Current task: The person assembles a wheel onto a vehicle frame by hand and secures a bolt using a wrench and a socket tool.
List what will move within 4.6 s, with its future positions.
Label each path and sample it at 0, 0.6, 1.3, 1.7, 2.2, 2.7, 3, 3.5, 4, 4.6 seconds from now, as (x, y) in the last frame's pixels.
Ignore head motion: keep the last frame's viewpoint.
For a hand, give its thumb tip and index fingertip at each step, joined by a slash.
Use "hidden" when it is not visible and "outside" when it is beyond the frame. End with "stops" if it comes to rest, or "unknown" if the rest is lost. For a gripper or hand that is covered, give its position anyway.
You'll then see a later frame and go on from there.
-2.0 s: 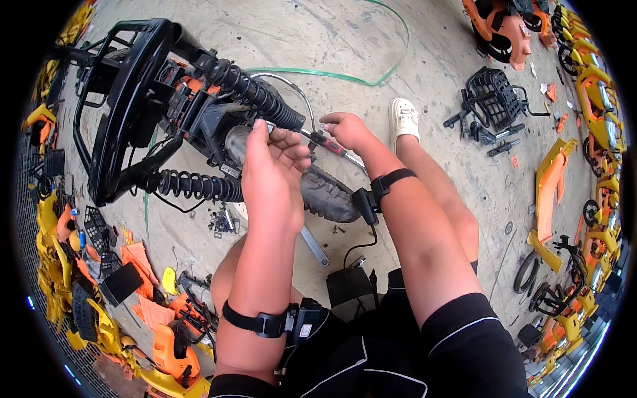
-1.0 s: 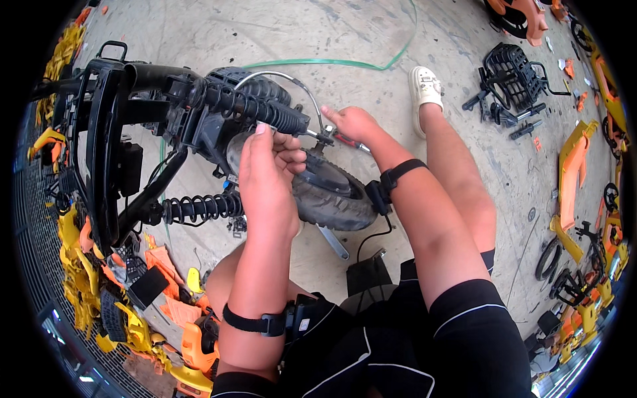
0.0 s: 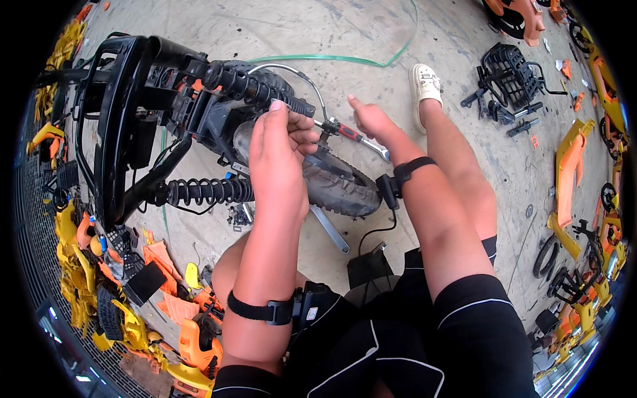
silver axle nut: hidden (265, 135) hidden hidden (297, 194) (287, 183) (288, 182) (289, 185) stops
left hand: (273, 105)/(296, 115) (281, 135)/(270, 155) (229, 191)/(238, 186) (276, 193)/(283, 193) (290, 192)/(286, 187) (280, 185)/(294, 193) (278, 184)/(294, 197) (280, 187)/(299, 192) (283, 188)/(296, 192) (293, 192)/(287, 188)
right hand: (350, 98)/(355, 124) (422, 116)/(413, 135) (330, 236)/(339, 226) (335, 251)/(344, 241) (327, 249)/(336, 235) (328, 251)/(335, 237) (327, 251)/(333, 237) (329, 249)/(336, 237) (334, 250)/(341, 237) (336, 249)/(342, 236)

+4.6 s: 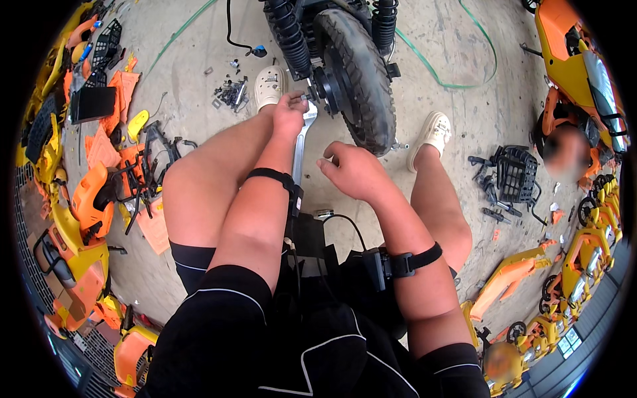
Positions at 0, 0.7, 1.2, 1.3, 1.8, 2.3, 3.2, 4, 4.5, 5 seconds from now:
large chrome socket: (324, 213) (324, 213) (324, 213) (324, 213) (324, 213) (324, 213) (310, 217) (389, 142) hidden hidden
left hand: (307, 100)/(303, 94) (274, 89)/(294, 92) (279, 79)/(299, 92) (282, 79)/(300, 92) (289, 82)/(302, 95) (267, 17)/(278, 13) (317, 155)/(330, 143) (391, 153)/(400, 141) (400, 83)/(414, 80) (401, 64)/(411, 62)
right hand: (322, 163)/(331, 158) (318, 160)/(328, 155) (321, 162)/(330, 157) (320, 163)/(329, 158) (321, 163)/(331, 158) (327, 166)/(334, 165) (320, 205)/(323, 214) (399, 145)/(394, 140) (392, 129)/(390, 128) (381, 134)/(381, 132)

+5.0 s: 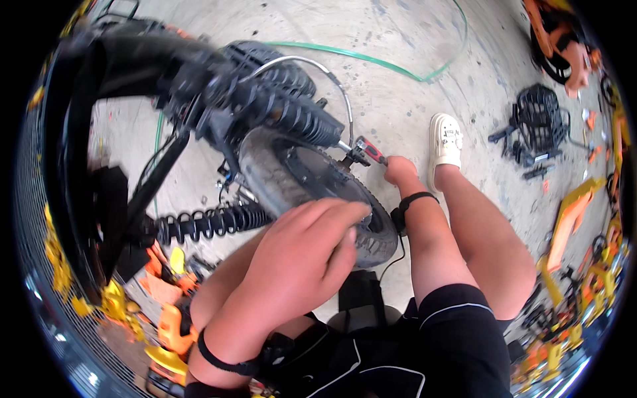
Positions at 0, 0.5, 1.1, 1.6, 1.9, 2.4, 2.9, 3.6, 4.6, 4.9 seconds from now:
red-handled ratchet wrench: (379, 157) (401, 183) (426, 216) (420, 234) (398, 207) (401, 194) (392, 197) (395, 192) (433, 197) (437, 198)
large chrome socket: hidden hidden (398, 280) (404, 344) (398, 317) (399, 306) (394, 300) (401, 304) (431, 361) (432, 361)
left hand: (350, 235)/(364, 212) (419, 295)/(423, 279) (363, 297)/(363, 277) (389, 326)/(383, 310) (380, 300)/(374, 291) (385, 289)/(368, 283) (377, 287)/(361, 277) (372, 303)/(373, 266) (395, 284)/(398, 271) (398, 293)/(401, 280)
right hand: (391, 171)/(391, 167) (421, 165)/(430, 164) (408, 229)/(397, 242) (421, 288)/(412, 298) (402, 259)/(395, 266) (402, 246)/(395, 253) (396, 245)/(390, 248) (397, 241)/(391, 245) (464, 298)/(450, 304) (463, 298)/(448, 304)

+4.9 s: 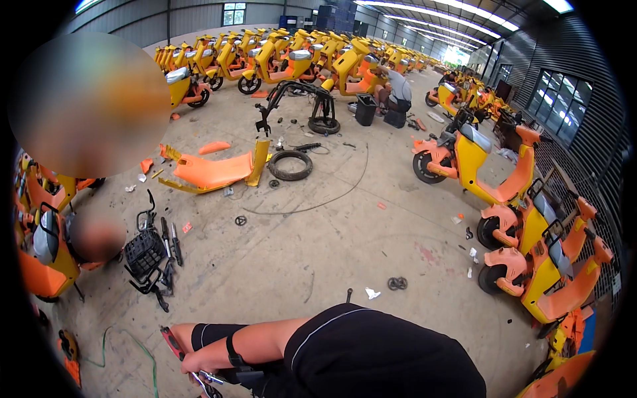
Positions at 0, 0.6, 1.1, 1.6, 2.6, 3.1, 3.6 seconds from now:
red-handled ratchet wrench: (186, 363) (184, 371) hidden hidden outside outside (144, 367)
large chrome socket: (213, 378) (220, 382) (219, 380) (225, 385) (220, 390) (218, 388) (170, 378)
left hand: (214, 393)/(208, 393) outside outside outside outside outside outside
right hand: (182, 366)/(191, 373) (182, 381)/(192, 382) outside/(198, 397) outside/(204, 395) outside outside (134, 358)/(143, 369)

